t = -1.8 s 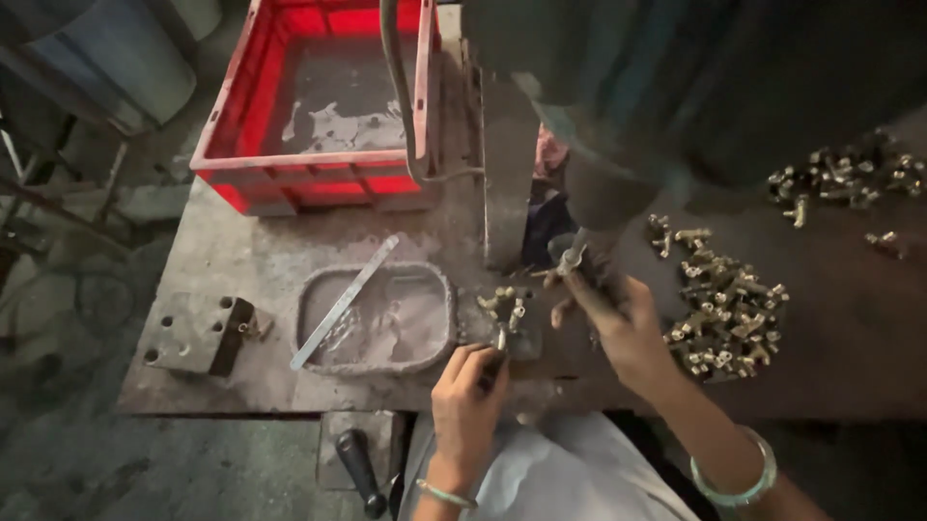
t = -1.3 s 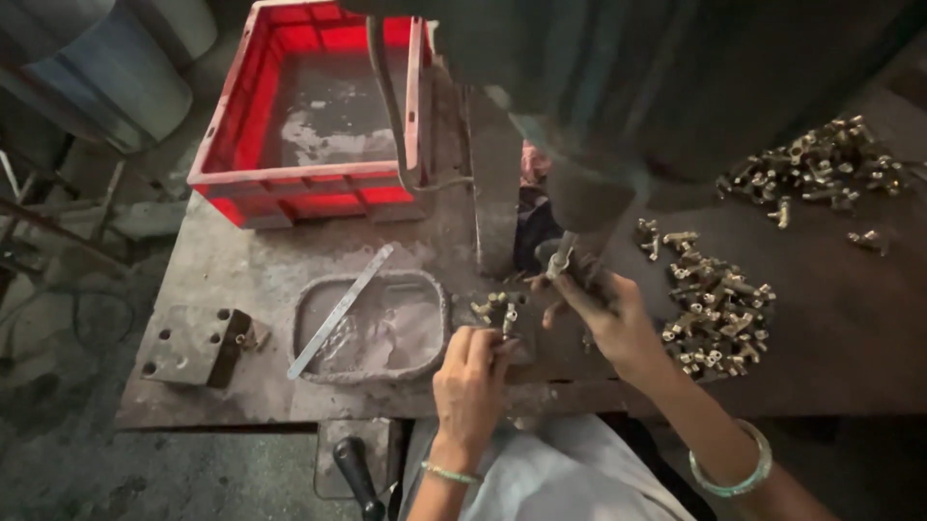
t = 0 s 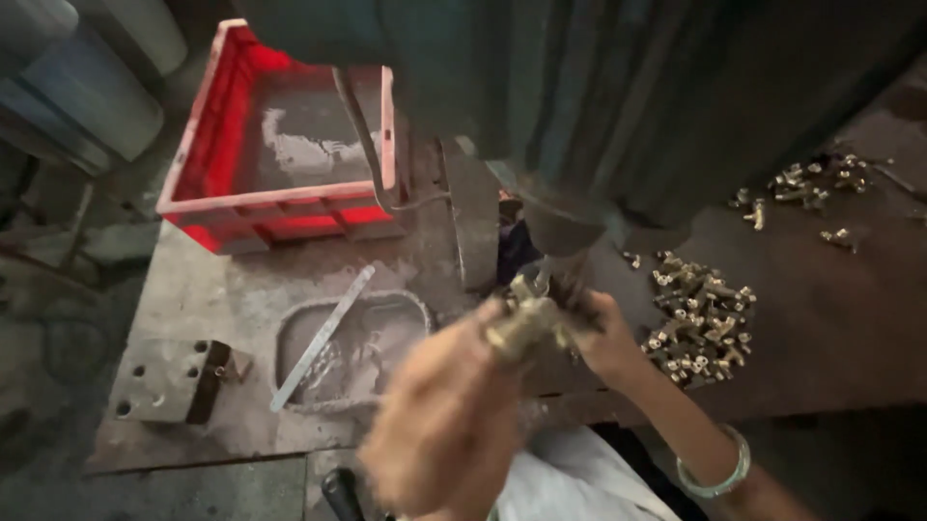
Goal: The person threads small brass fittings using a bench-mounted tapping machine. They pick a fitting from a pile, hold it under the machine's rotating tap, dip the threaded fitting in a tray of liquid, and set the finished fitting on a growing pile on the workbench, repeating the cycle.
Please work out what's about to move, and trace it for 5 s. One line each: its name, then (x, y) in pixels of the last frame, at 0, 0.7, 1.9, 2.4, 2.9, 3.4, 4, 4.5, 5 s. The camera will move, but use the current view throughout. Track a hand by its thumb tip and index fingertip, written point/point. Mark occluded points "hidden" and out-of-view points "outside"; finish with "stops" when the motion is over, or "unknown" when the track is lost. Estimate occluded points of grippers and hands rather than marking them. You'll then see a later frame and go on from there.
brass fitting: (540, 284) (473, 329) stops
brass fitting: (495, 337) (495, 337) (537, 298) (539, 296) (548, 294) stops
brass fitting: hidden hidden hidden (554, 414) (506, 372) (497, 355) stops
left hand: (498, 339)/(470, 291) (440, 395)/(450, 374) (655, 316)/(676, 295) (564, 435)/(557, 420) (503, 383)/(511, 348) (565, 372)/(565, 370) (414, 372)/(421, 359) (483, 410)/(475, 397) (476, 366)/(462, 346)
right hand: (552, 315)/(542, 312) (576, 402)/(554, 380) (544, 323)/(543, 300) (559, 308)/(544, 305) (563, 307)/(542, 301) (550, 309)/(538, 293) (545, 308)/(531, 299) (543, 306)/(530, 298) (550, 301)/(537, 293)

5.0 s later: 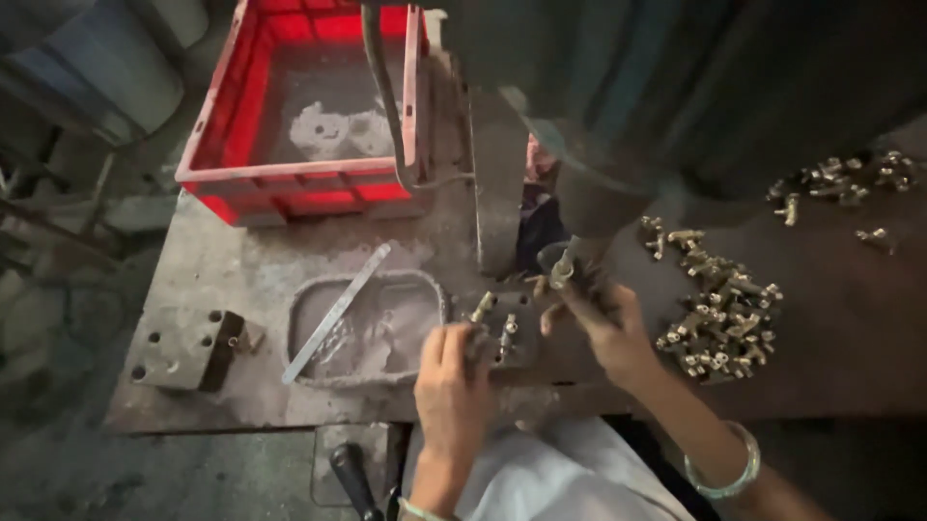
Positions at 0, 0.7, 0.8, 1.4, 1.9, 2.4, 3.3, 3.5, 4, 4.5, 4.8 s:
brass fitting: (482, 307) (483, 345) (482, 346) (517, 278) hidden hidden hidden hidden hidden hidden hidden
brass fitting: (562, 271) (560, 278) (562, 272) (545, 261) (474, 302) stops
brass fitting: (508, 334) (508, 334) (508, 334) hidden hidden (505, 322) (552, 284) (539, 286) (548, 274) (556, 273) (569, 268)
left hand: (485, 350)/(472, 328) (486, 355)/(473, 334) (490, 362)/(472, 335) (508, 298)/(467, 259) (502, 340)/(499, 317) (496, 339)/(486, 312) (693, 343)/(684, 336) (635, 369)/(631, 355) (528, 390)/(543, 338) (574, 327)/(577, 326) (516, 380)/(529, 354)
right hand: (565, 285)/(552, 276) (559, 291)/(547, 287) (562, 291)/(550, 285) (560, 298)/(550, 291) (549, 372)/(548, 357) (553, 353)/(533, 332) (561, 300)/(551, 298) (562, 305)/(564, 289) (570, 301)/(550, 275) (554, 302)/(543, 290) (567, 292)/(556, 283)

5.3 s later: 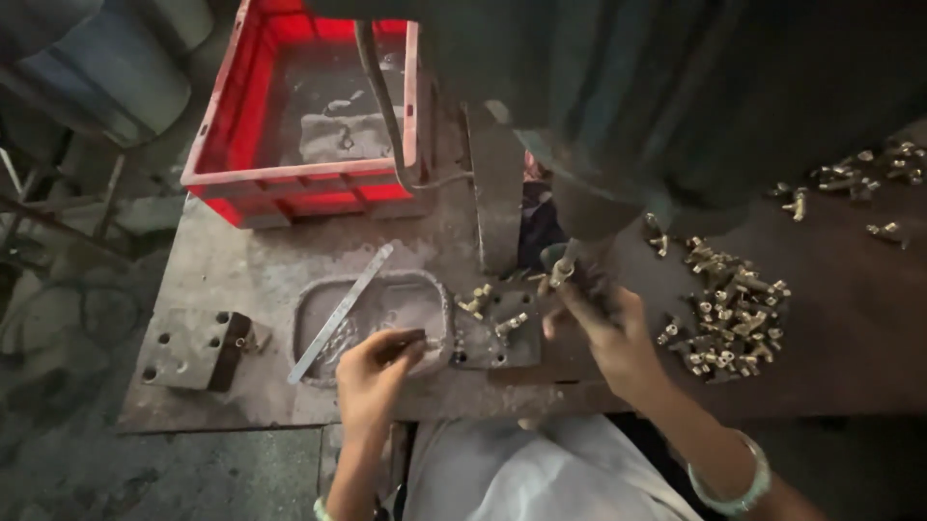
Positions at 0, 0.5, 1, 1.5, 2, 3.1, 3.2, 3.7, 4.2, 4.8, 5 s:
brass fitting: (475, 301) (475, 301) (475, 301) (496, 331) (501, 292) hidden hidden hidden hidden hidden hidden
brass fitting: (561, 271) (569, 267) (565, 271) (565, 269) (558, 264) (493, 318) stops
brass fitting: (510, 324) (510, 324) (510, 324) (510, 324) (510, 324) (517, 321) (540, 307) (559, 279) stops
brass fitting: hidden hidden hidden hidden hidden hidden hidden hidden (591, 407) (542, 364) hidden
left hand: (420, 350)/(418, 335) (495, 354)/(486, 337) (484, 318)/(476, 289) (498, 347)/(485, 316) (497, 322)/(472, 281) (522, 349)/(510, 316) (543, 328)/(537, 298) (603, 350)/(593, 310) (584, 402)/(596, 395) (530, 384)/(535, 351) (529, 383)/(545, 359)
right hand: (564, 290)/(551, 278) (565, 284)/(551, 268) (568, 285)/(555, 274) (569, 285)/(555, 276) (568, 288)/(553, 275) (564, 334)/(546, 315) (556, 331)/(546, 307) (565, 301)/(557, 295) (578, 299)/(559, 295) (579, 291)/(558, 289) (574, 297)/(554, 294)

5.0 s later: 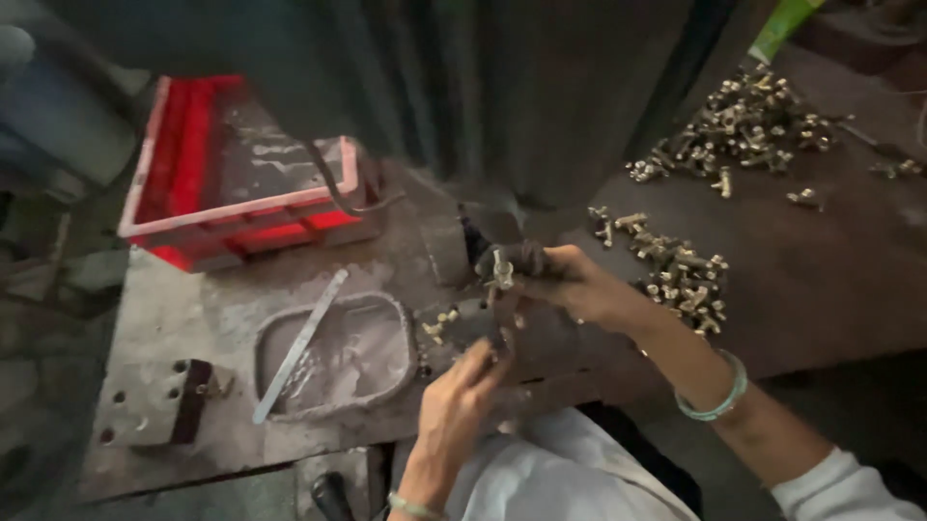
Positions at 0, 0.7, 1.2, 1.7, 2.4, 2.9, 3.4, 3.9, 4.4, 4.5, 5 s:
brass fitting: hidden hidden hidden hidden (510, 401) (511, 381) (532, 370) (473, 341) (464, 332) stops
left hand: (487, 376)/(498, 351) (487, 406)/(492, 380) (513, 450)/(516, 436) (512, 395)/(511, 377) (521, 432)/(505, 372) (516, 410)/(503, 362) (534, 396)/(530, 371) (467, 371)/(470, 325) (553, 323)/(545, 319) (537, 346)/(543, 323) (375, 376)/(380, 361)
right hand: (515, 287)/(496, 287) (515, 276)/(496, 271) (511, 275)/(488, 260) (504, 272)/(488, 261) (504, 271)/(488, 258) (507, 273)/(489, 264) (511, 278)/(490, 270) (516, 278)/(494, 270) (513, 284)/(502, 272) (508, 281)/(497, 275) (502, 277)/(488, 265)

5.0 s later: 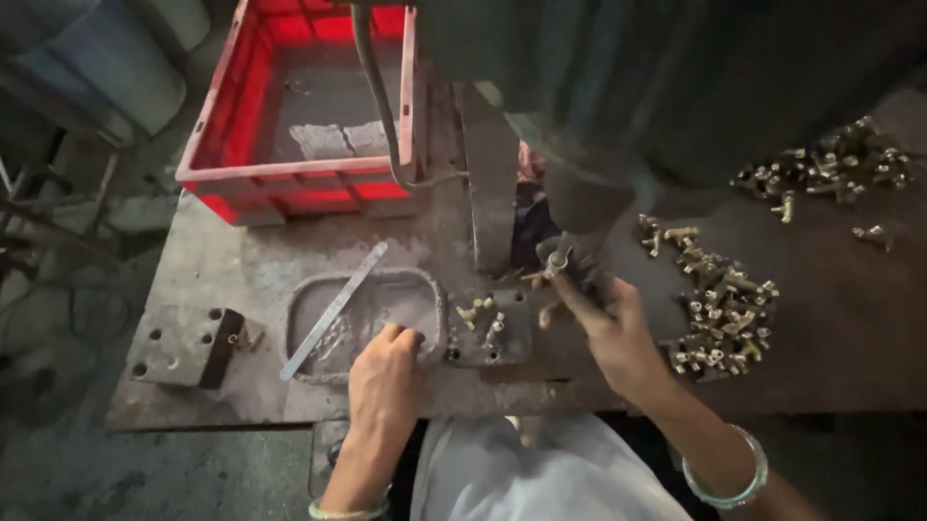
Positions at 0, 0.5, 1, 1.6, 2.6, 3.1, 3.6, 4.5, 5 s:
brass fitting: (555, 263) (552, 259) (552, 263) (558, 270) (493, 318) stops
pile of brass fittings: (723, 308) (723, 308) (723, 308) (723, 308) (723, 308) (723, 308) (713, 319) (752, 279) (752, 279)
left hand: (409, 359)/(416, 345) (453, 367)/(451, 354) (497, 359)/(485, 347) (493, 324)/(480, 293) (528, 365)/(527, 345) (477, 367)/(477, 334) (699, 415)/(675, 330) (703, 383)/(683, 303) (686, 393)/(667, 316)
right hand: (557, 280)/(543, 266) (556, 278)/(543, 271) (558, 279)/(545, 271) (562, 285)/(548, 276) (565, 415)/(560, 395) (754, 323)/(790, 351) (753, 332)/(724, 345) (764, 211)/(770, 213) (814, 157)/(843, 177)

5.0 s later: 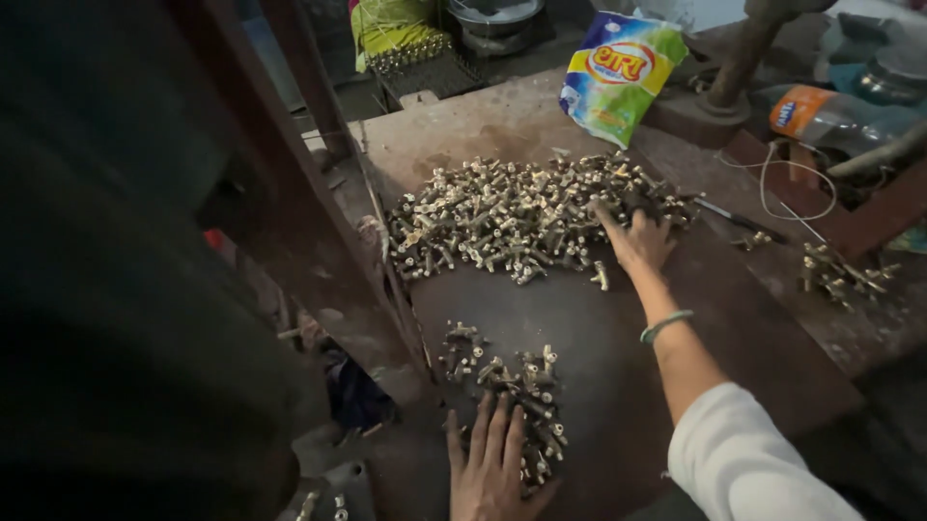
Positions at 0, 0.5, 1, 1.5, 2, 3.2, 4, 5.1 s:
pile of brass fittings: (519, 402) (519, 402) (519, 402) (508, 373) (507, 365) (525, 378) (533, 366) (533, 366)
left hand: (555, 483)/(512, 407) (559, 480)/(514, 408) (562, 473)/(520, 405) (561, 471)/(519, 402) (556, 468)/(518, 403) (557, 460)/(520, 400) stops
right hand: (596, 206)/(630, 213) (577, 266)/(595, 252) (532, 229)/(575, 213) (514, 353)/(516, 330) (480, 270)/(510, 248) (486, 330)/(487, 314) (624, 209)/(630, 196) (596, 253)/(615, 246)

